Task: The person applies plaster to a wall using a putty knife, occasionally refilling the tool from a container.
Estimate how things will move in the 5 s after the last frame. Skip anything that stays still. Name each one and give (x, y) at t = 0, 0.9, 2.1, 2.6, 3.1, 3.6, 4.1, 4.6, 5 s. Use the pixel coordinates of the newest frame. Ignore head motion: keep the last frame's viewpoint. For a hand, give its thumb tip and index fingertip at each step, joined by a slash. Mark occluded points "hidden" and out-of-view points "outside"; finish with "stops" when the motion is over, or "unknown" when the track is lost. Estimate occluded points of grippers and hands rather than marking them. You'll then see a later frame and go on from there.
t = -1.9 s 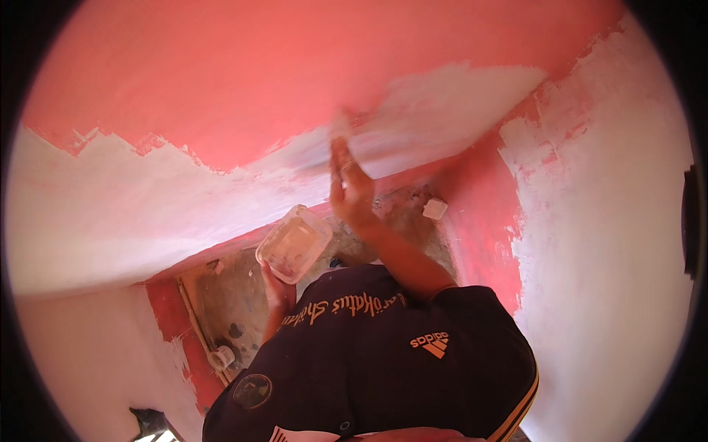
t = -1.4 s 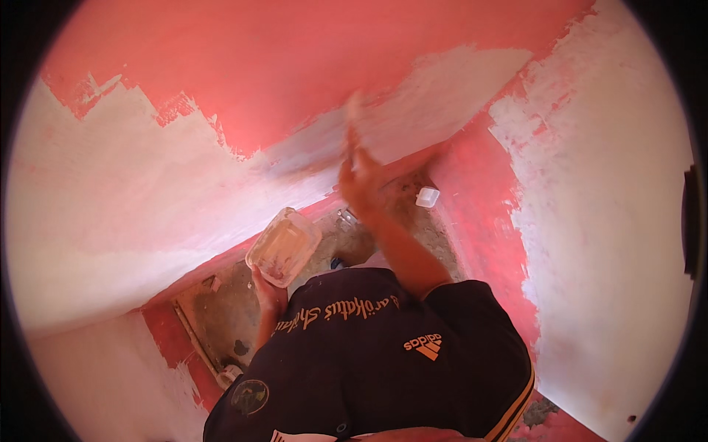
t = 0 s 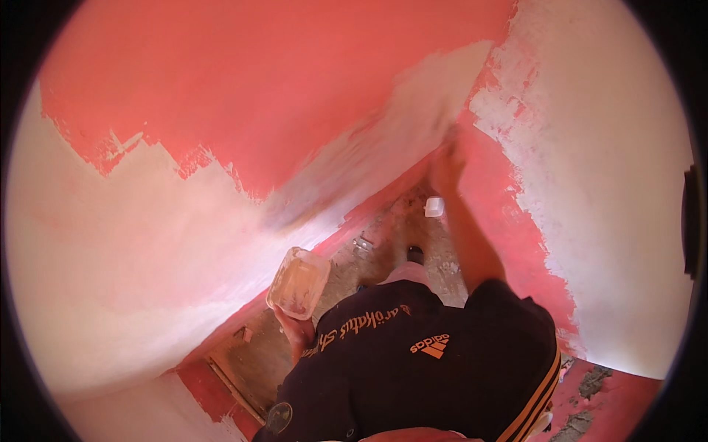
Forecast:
clear plastic plaster container: (299, 283) (341, 246) hidden (341, 278) (323, 301) (317, 294) (311, 293) (314, 291) (330, 278)
wide putty knife: (449, 133) (474, 73) (484, 92) (470, 104) (491, 94) (467, 101) (403, 178) (334, 205) (370, 230)
left hand: (274, 304)/(283, 285) (314, 265)/(322, 252) unknown
right hand: (449, 138)/(449, 130) (468, 93)/(465, 87) (478, 114)/(481, 100) (453, 130)/(450, 118) (478, 114)/(474, 104) (450, 132)/(447, 118) (401, 176)/(391, 169) (355, 221)/(349, 211) (390, 242)/(381, 225)

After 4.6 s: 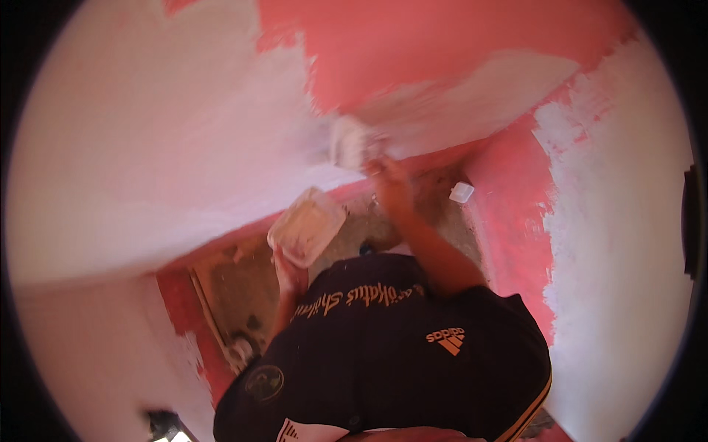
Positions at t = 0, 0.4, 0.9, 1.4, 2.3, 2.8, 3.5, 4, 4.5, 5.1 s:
clear plastic plaster container: (306, 227) (326, 216) (316, 197) (328, 187) (328, 195) (375, 177) (397, 171) (402, 164) (400, 159) (336, 228)
wide putty knife: (355, 145) (382, 174) (347, 218) (348, 224) (396, 172) (435, 156) (451, 167) (448, 171) (442, 192) (476, 106)
left hand: (275, 243)/(287, 224) (287, 226)/(300, 213) (278, 202)/(290, 190) (289, 189)/(305, 185) (314, 207)/(295, 192) (360, 198)/(328, 175) (366, 190)/(343, 166) (377, 185)/(346, 166) (389, 180)/(354, 169) (319, 246)/(306, 240)
right hand: (371, 167)/(368, 156) (398, 193)/(395, 174) (367, 222)/(351, 214) (366, 231)/(352, 223) (416, 160)/(394, 133) (450, 144)/(427, 116) (465, 151)/(446, 120) (461, 154)/(441, 127) (452, 171)/(428, 147) (482, 118)/(483, 104)

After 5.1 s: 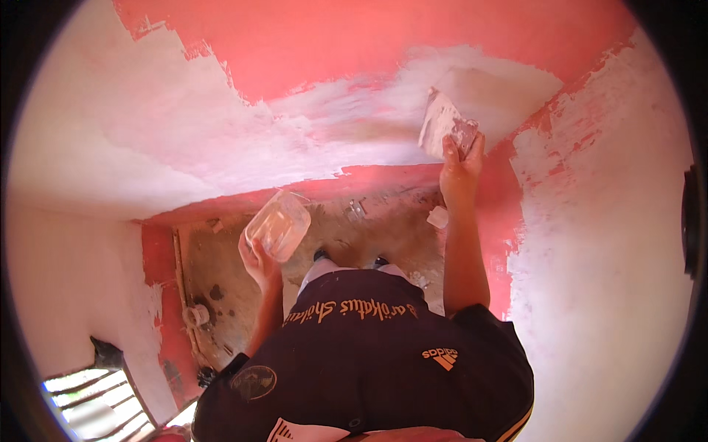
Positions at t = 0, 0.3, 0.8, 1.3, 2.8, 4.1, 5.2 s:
clear plastic plaster container: (278, 227) (241, 232) (215, 232) (224, 225) (224, 219) stops
wide putty knife: (447, 127) (408, 110) (352, 119) (353, 136) (389, 131) (300, 122) (390, 135)
left hand: (254, 237)/(247, 229) (219, 246)/(213, 238) (195, 239)/(192, 232) (201, 230)/(201, 224) (200, 223)/(202, 216) stops
right hand: (451, 141)/(456, 127) (399, 129)/(409, 114) (343, 139)/(346, 126) (346, 139)/(349, 125) (379, 130)/(385, 118) (324, 143)/(324, 132) (379, 137)/(382, 126)

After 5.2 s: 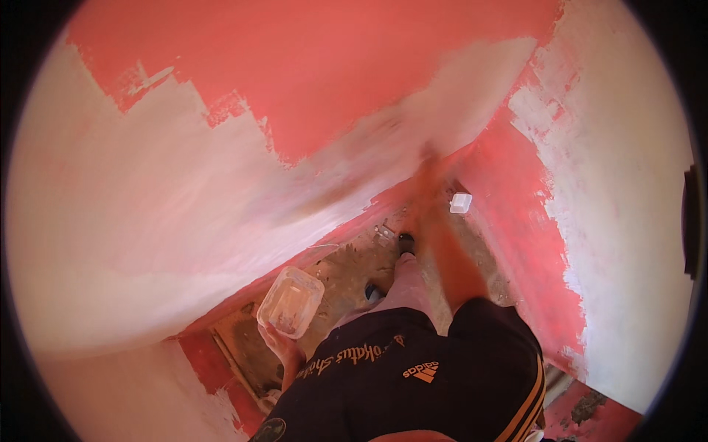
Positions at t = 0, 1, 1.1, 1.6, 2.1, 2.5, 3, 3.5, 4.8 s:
clear plastic plaster container: (290, 303) (291, 290) (289, 289) (290, 289) (298, 303) (346, 274) (312, 279) (283, 306) (241, 337)
wide putty knife: (428, 152) (374, 200) (375, 202) (285, 271) (288, 276) (337, 236) (317, 233) (291, 293) (247, 344)
left hand: (267, 322)/(266, 312) (268, 314)/(263, 302) (268, 311)/(263, 298) (256, 304)/(259, 277) (258, 315)/(262, 285) (294, 300)/(312, 259) (278, 315)/(285, 257) (260, 351)/(258, 283) (228, 369)/(233, 313)
right hand: (419, 159)/(416, 147) (388, 219)/(386, 214) (391, 219)/(388, 213) (303, 270)/(290, 266) (304, 274)/(286, 269) (353, 233)/(328, 221) (330, 232)/(311, 212) (301, 289)/(283, 272) (257, 349)/(234, 323)

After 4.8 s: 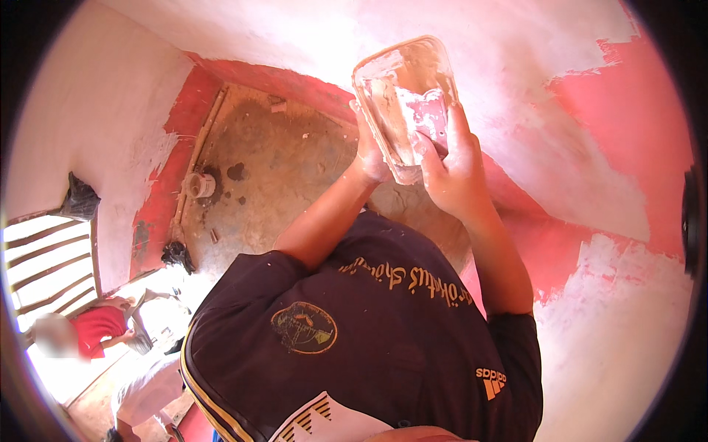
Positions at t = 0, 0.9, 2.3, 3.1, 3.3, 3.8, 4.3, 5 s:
clear plastic plaster container: (404, 105) (414, 113) (403, 125) (389, 125) (388, 123) (400, 127) (394, 124) (402, 122)
wide putty knife: (418, 117) (438, 114) (619, 220) (543, 156) (605, 244) (598, 223) (565, 214) (595, 237)
left hand: (345, 107)/(416, 86) (363, 101)/(415, 96) (378, 116)/(400, 109) (367, 108)/(389, 111) (363, 105)/(386, 110) (383, 109)/(402, 111) (381, 109)/(395, 118) (381, 109)/(400, 114)
right hand: (426, 131)/(438, 95) (437, 124)/(439, 95) (607, 224)/(606, 218) (551, 183)/(543, 178) (600, 244)/(593, 232) (592, 230)/(583, 218) (559, 223)/(559, 213) (590, 234)/(578, 226)

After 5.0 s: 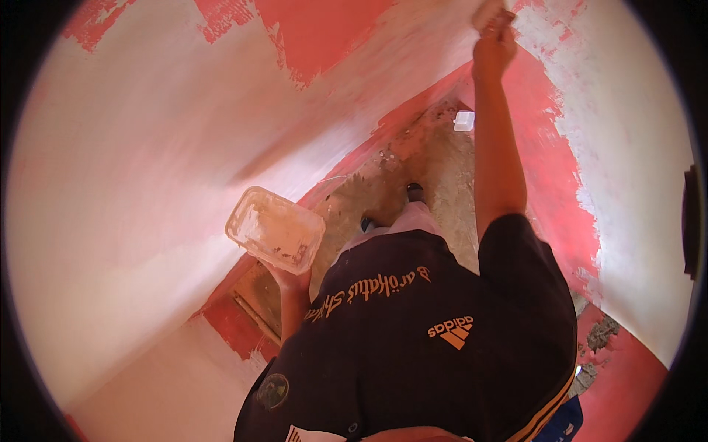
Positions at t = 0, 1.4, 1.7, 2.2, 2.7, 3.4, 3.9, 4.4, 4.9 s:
clear plastic plaster container: (275, 230) (281, 229) (283, 230) (283, 238) (287, 223) (281, 241) (288, 244) stops
wide putty knife: (491, 15) (337, 70) (335, 62) (382, 54) outside (305, 84) (355, 61) outside outside
left hand: (254, 255)/(270, 224) (265, 258)/(272, 222) (264, 257)/(272, 221) (267, 267)/(271, 231) (264, 258)/(277, 219) (259, 271)/(268, 230) (267, 271)/(276, 232) stops
right hand: (485, 21)/(467, 35) (354, 99)/(339, 90) (346, 62)/(341, 52) (381, 54)/(383, 43) (400, 27)/(401, 23) (336, 92)/(325, 72) (355, 57)/(356, 43) outside outside/(440, 4)

